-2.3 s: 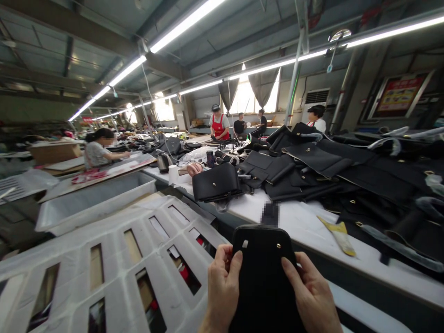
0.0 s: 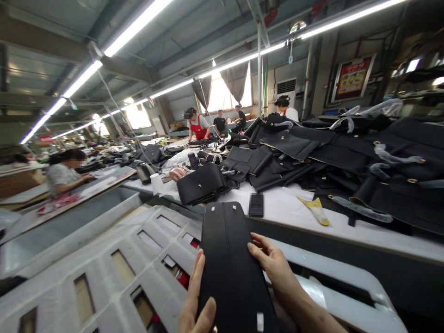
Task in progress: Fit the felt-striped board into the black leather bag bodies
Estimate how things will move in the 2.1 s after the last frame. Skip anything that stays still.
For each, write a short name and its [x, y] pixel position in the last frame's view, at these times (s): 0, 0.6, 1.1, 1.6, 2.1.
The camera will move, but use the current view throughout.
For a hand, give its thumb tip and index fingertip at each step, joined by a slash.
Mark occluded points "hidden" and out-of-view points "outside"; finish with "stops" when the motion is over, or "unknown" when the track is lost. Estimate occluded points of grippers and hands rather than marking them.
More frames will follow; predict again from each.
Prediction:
black leather bag body: [230, 270] [232, 270] [231, 274] [238, 275] [237, 273]
right hand: [250, 240]/[247, 234] [242, 250]/[249, 246] [242, 247]/[250, 254] [247, 247]/[259, 257] [252, 246]/[256, 260]

